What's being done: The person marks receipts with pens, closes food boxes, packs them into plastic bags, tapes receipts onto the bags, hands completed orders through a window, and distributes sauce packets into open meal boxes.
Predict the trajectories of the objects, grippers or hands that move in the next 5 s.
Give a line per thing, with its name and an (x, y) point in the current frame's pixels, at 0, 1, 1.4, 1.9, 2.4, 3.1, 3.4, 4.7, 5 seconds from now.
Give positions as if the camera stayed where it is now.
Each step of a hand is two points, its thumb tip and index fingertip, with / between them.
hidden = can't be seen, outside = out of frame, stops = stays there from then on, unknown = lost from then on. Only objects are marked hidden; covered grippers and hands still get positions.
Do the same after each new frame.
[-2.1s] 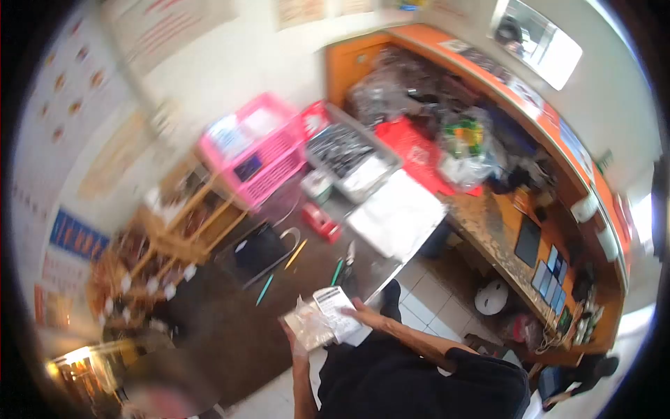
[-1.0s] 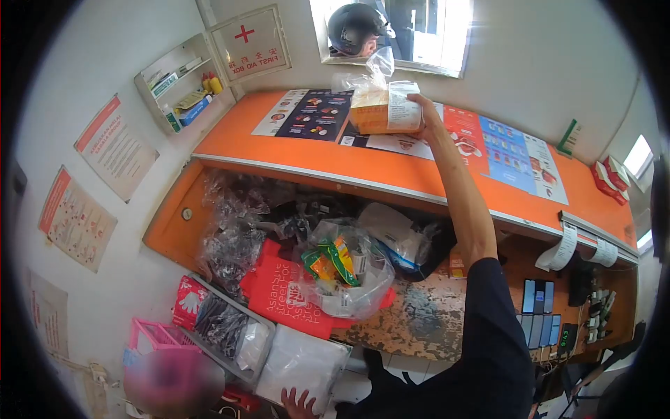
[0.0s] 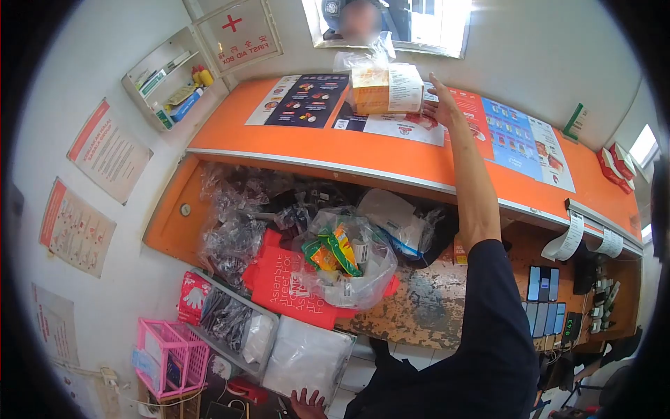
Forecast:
left hand: (293, 398)/(293, 390) outside outside unknown
right hand: (431, 74)/(429, 92) outside outside outside outside outside outside outside outside

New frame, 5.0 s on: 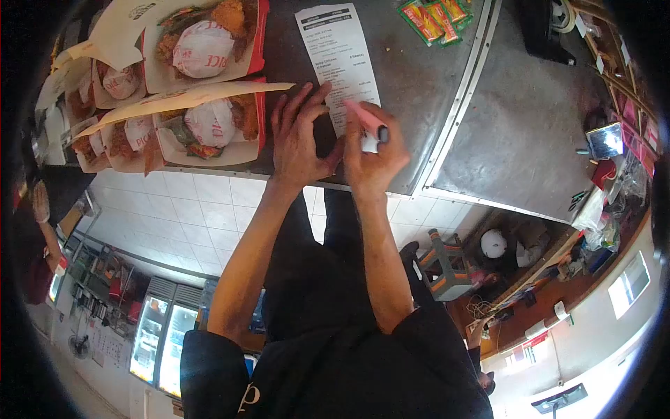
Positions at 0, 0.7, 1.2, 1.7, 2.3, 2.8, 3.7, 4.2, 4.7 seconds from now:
pink highlighter: (366, 118) (427, 135) (422, 124) (424, 125) (423, 124) (418, 122) (418, 122) (394, 126) (353, 129)
left hand: (339, 135)/(325, 108) (340, 136)/(325, 109) (340, 136)/(328, 109) (338, 137)/(332, 114) (338, 139)/(337, 109) (335, 140)/(331, 114) (335, 136)/(328, 103) (339, 137)/(327, 90) (338, 141)/(323, 88)
right hand: (357, 115)/(363, 104) (431, 128)/(423, 120) (413, 124)/(411, 129) (423, 121)/(413, 121) (419, 120)/(412, 121) (420, 120)/(413, 121) (416, 117)/(412, 120) (392, 128)/(392, 129) (351, 140)/(355, 133)

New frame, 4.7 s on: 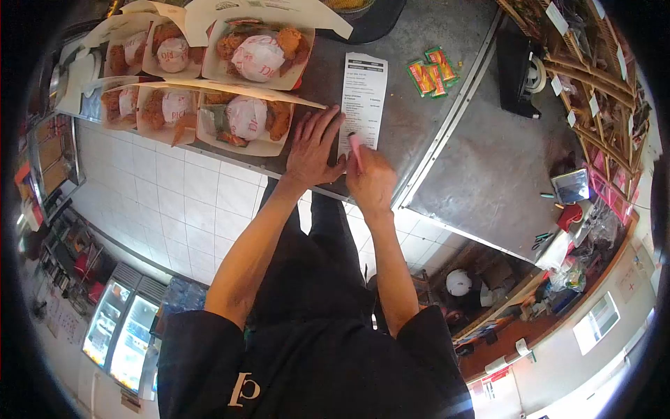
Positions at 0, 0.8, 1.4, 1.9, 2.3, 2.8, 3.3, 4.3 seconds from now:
pink highlighter: (356, 149) (385, 148) stops
bunch of green and orange sauce packets: (432, 72) (432, 72) (444, 98) (228, 193) (176, 200) (102, 173) (106, 167) (121, 181)
green and orange sauce packet: hidden hidden hidden hidden hidden (244, 193) (225, 140) (238, 148)
left hand: (342, 156)/(341, 114) (341, 158)/(341, 116) (336, 177)/(330, 129) (201, 192)/(225, 181) (160, 204)/(174, 192) (88, 172)/(102, 170) (96, 163)/(108, 163) (114, 175)/(126, 176)
right hand: (353, 156)/(357, 152) (395, 140)/(408, 134) (427, 91)/(426, 91) (211, 207)/(218, 190) (189, 199)/(193, 184) (226, 191)/(226, 186) (224, 153)/(234, 148) (247, 164)/(240, 145)

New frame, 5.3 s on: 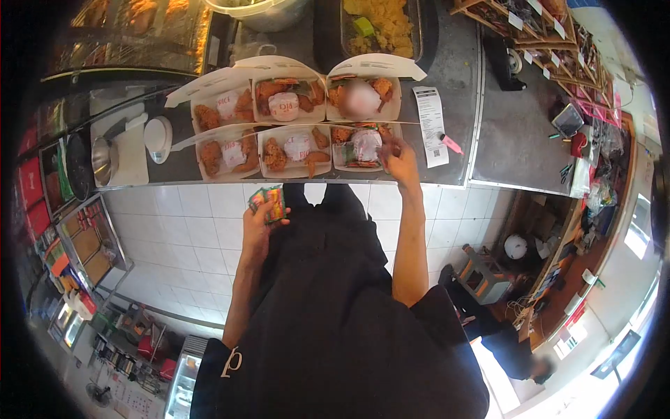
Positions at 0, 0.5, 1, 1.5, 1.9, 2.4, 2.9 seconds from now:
bunch of green and orange sauce packets: (269, 204) (287, 188) (266, 192) (377, 128) (346, 131) (344, 147) (345, 146)
green and orange sauce packet: (377, 153) (364, 133) (364, 133) hidden hidden hidden hidden
green and orange sauce packet: hidden (328, 168) (442, 109) (362, 85) stops
left hand: (268, 199)/(277, 196) (293, 189)/(298, 183) (274, 187)/(280, 184) (383, 126)/(381, 124) (340, 123)/(343, 117) (348, 145)/(349, 147) (350, 145)/(351, 148)
right hand: (384, 142)/(387, 137) (317, 176)/(314, 175) (437, 104)/(439, 100) (395, 111)/(396, 109) (439, 73)/(438, 69) (467, 5)/(469, 5) (466, 9)/(468, 13)

